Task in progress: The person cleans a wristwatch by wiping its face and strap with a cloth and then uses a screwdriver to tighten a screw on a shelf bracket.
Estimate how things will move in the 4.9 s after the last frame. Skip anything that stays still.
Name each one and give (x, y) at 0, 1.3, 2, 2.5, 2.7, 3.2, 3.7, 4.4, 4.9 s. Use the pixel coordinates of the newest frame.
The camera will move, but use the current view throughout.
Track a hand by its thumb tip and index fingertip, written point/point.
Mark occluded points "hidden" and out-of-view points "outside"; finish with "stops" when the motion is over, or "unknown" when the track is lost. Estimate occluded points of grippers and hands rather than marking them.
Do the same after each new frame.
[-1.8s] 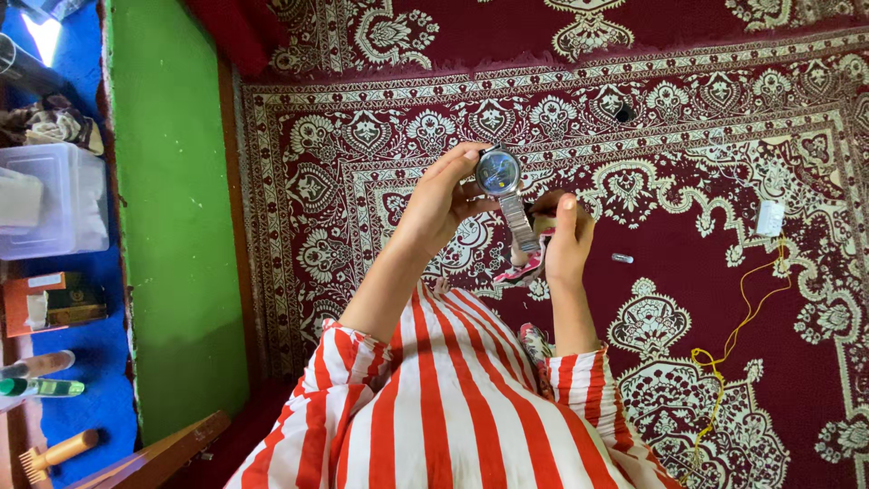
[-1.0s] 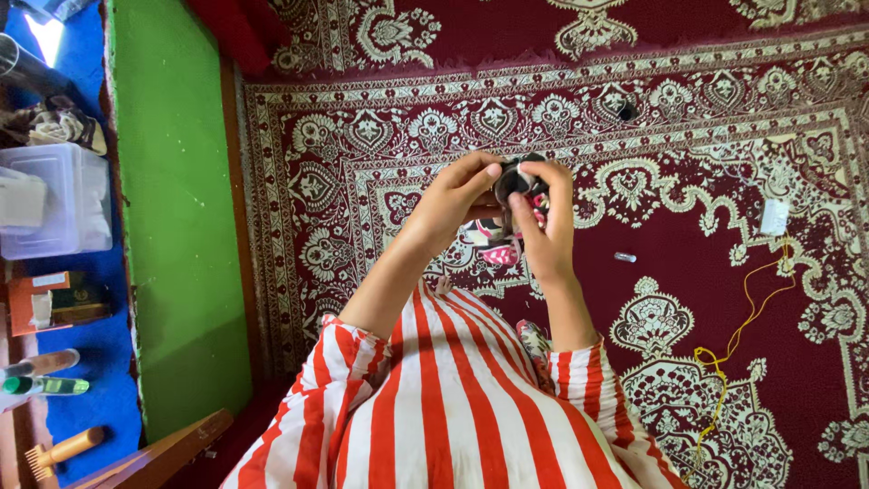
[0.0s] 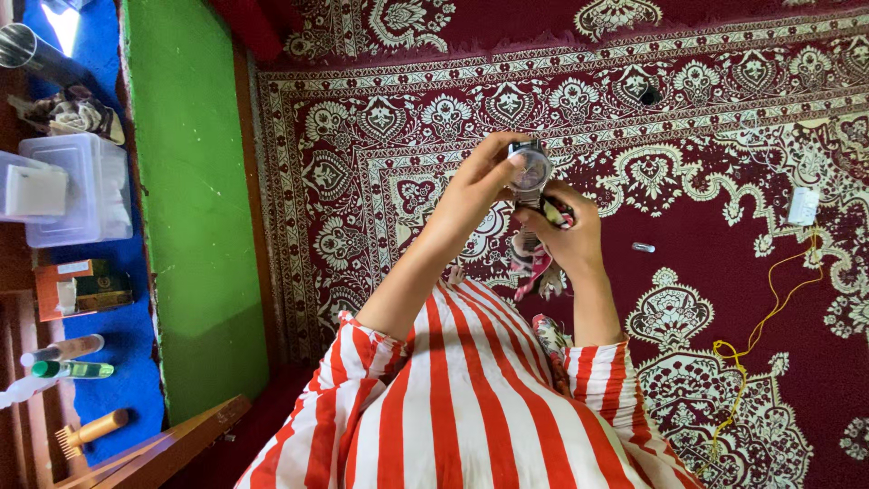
metal wristwatch: (530, 173) (480, 162) (473, 154) (459, 161) (455, 161) (443, 145) (402, 170) (269, 217) (277, 334)
pink, black and white patterned cloth: (538, 253) (492, 232) (480, 217) (484, 280) (489, 286) (469, 263) (468, 253) (303, 248) (250, 302)
left hand: (518, 158)/(530, 141) (455, 150)/(483, 135) (449, 135)/(505, 120) (423, 132)/(486, 110) (409, 128)/(486, 102) (402, 121)/(452, 89) (369, 143)/(398, 111) (252, 229)/(265, 174) (235, 345)/(226, 307)
right hand: (517, 214)/(527, 193) (480, 233)/(468, 216) (465, 220)/(461, 176) (481, 278)/(464, 269) (500, 279)/(489, 277) (454, 247)/(486, 210) (498, 174)/(502, 166) (291, 257)/(267, 247) (238, 309)/(215, 294)

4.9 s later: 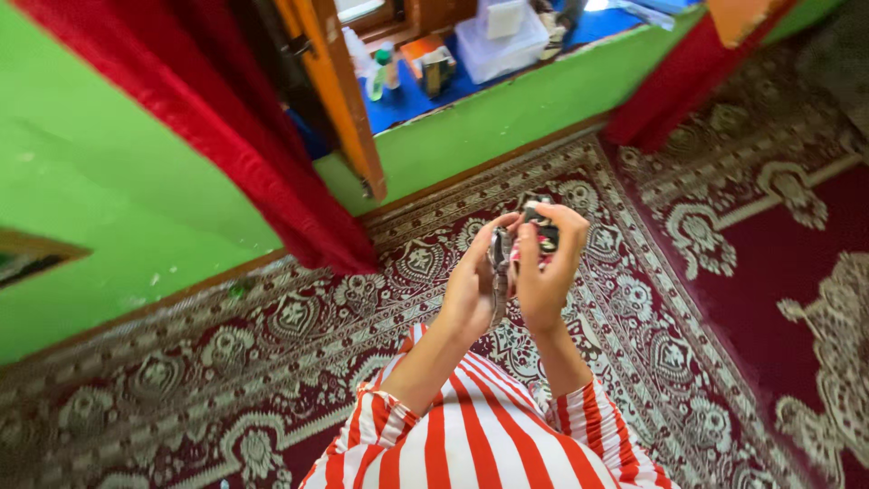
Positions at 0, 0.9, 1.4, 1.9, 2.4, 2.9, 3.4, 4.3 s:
metal wristwatch: (500, 255) (154, 411) outside outside outside outside outside outside
pink, black and white patterned cloth: (538, 234) (323, 345) (225, 424) (132, 484) outside outside outside outside
left hand: (486, 227)/(513, 214) (266, 340)/(239, 310) (116, 435)/(88, 411) outside outside outside outside outside
right hand: (529, 226)/(542, 209) (297, 353)/(292, 325) (195, 450)/(196, 427) outside/(96, 484) outside outside outside outside

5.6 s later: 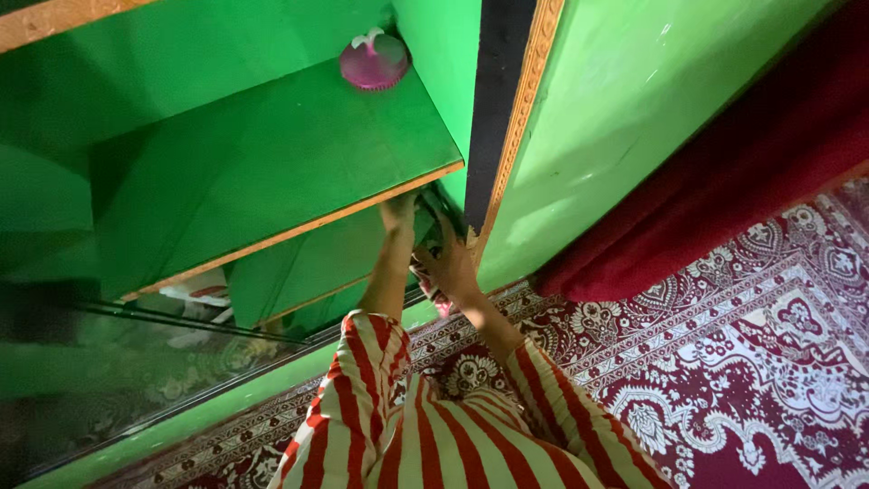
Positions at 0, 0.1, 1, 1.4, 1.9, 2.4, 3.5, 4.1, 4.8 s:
pink, black and white patterned cloth: (432, 281) (433, 278) (435, 288) (435, 282) (534, 360) (598, 451) outside (782, 448) (742, 408)
left hand: (393, 176)/(393, 165) (382, 188)/(390, 168) (421, 183)/(397, 173) (419, 202)/(412, 190) (521, 373)/(526, 344) (568, 417)/(574, 409) (715, 482)/(720, 473) (754, 426)/(756, 432) (733, 389)/(735, 387)
right hand: (417, 249)/(438, 207) (416, 254)/(438, 209) (422, 258)/(440, 216) (436, 267)/(447, 237) (562, 335)/(554, 325) (618, 474)/(653, 460) outside (801, 459)/(816, 459) (736, 411)/(743, 409)

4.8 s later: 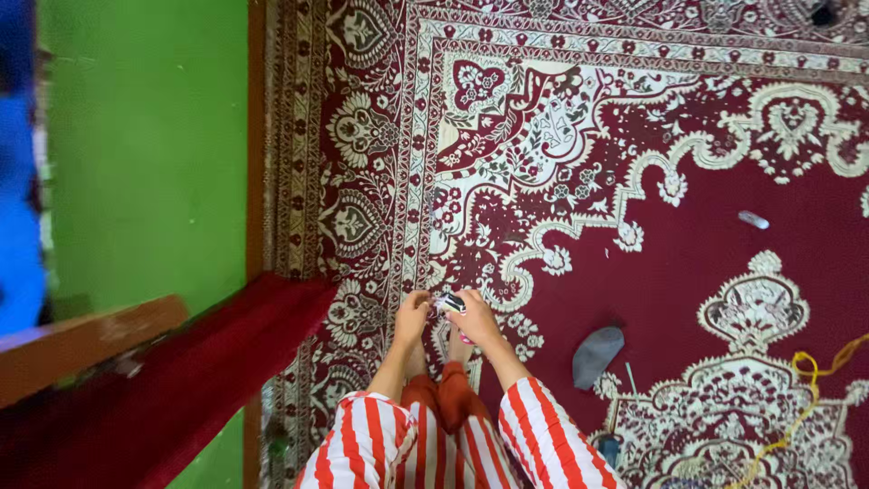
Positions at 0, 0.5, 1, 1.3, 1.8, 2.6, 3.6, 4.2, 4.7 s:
pink, black and white patterned cloth: (451, 303) (452, 275) (450, 272) (451, 271) (481, 288) outside outside outside outside
small metal scissors: hidden (432, 231) (432, 231) (434, 221) (439, 244) outside outside outside outside
left hand: (427, 298)/(430, 288) (439, 264)/(435, 259) (439, 247)/(431, 235) (444, 252)/(433, 235) (445, 253)/(445, 247) outside outside outside outside
right hand: (448, 316)/(455, 296) (455, 283)/(454, 269) (462, 285)/(455, 264) (463, 282)/(456, 260) (478, 290)/(480, 269) outside outside outside outside

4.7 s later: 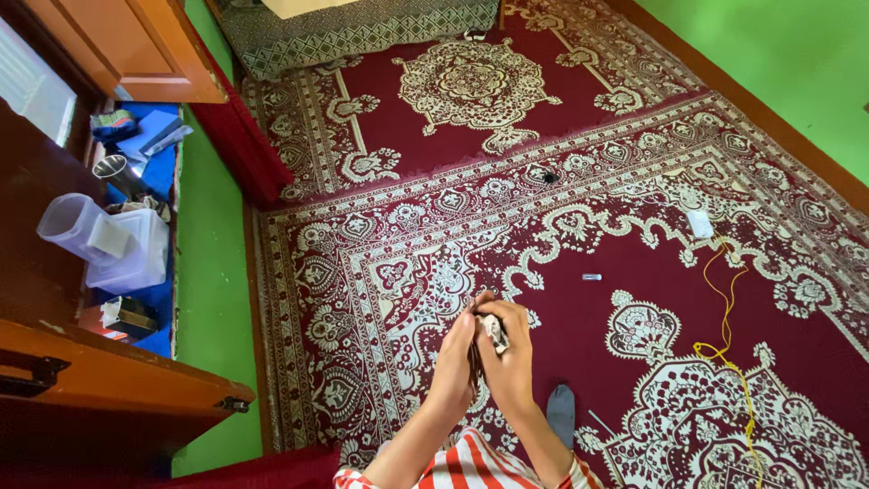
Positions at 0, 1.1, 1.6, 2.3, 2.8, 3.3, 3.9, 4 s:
pink, black and white patterned cloth: (493, 333) (543, 353) (490, 326) (498, 324) (528, 331) (513, 352) (509, 349) (520, 339)
small metal scissors: (474, 356) (471, 331) (448, 328) (457, 325) (478, 332) (481, 317) (477, 309) (468, 312)
left hand: (465, 316)/(485, 299) (483, 329)/(500, 318) (458, 318)/(480, 311) (468, 313)/(490, 294) (500, 345)/(498, 327) (488, 343)/(491, 318) (476, 330)/(478, 339) (474, 327)/(476, 338)
right hand: (482, 334)/(484, 310) (521, 338)/(532, 336) (479, 347)/(477, 322) (481, 328)/(503, 297) (518, 317)/(527, 308) (504, 359)/(503, 333) (499, 352)/(505, 329) (506, 343)/(515, 320)

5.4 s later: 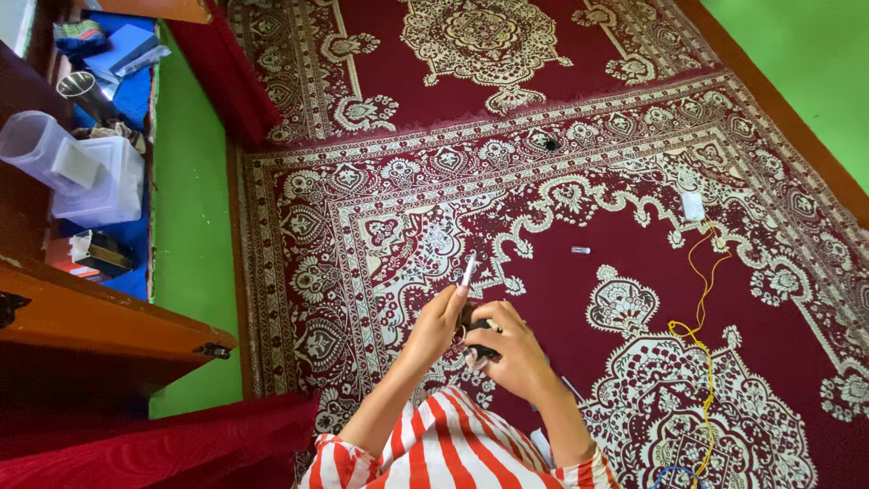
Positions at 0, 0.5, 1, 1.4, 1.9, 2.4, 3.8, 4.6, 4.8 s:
pink, black and white patterned cloth: (482, 341) (490, 318) (530, 311) (514, 313) (504, 312) (501, 313) (507, 303) (500, 296) (489, 301)
small metal scissors: (466, 281) (483, 286) (503, 343) (493, 344) (477, 305) (475, 333) (460, 298) (489, 337) (480, 340)
left hand: (463, 288)/(464, 311) (471, 310)/(477, 307) (499, 339)/(505, 355) (493, 328)/(499, 345) (468, 336)/(475, 285) (473, 346)/(488, 293) (455, 336)/(460, 294) (475, 343)/(495, 321) (470, 333)/(482, 325)
right hand: (472, 351)/(472, 336) (479, 323)/(493, 288) (525, 294)/(554, 268) (505, 303)/(510, 286) (504, 316)/(534, 267) (488, 307)/(494, 294) (492, 304)/(509, 272) (487, 304)/(495, 288) (475, 318)/(483, 293)

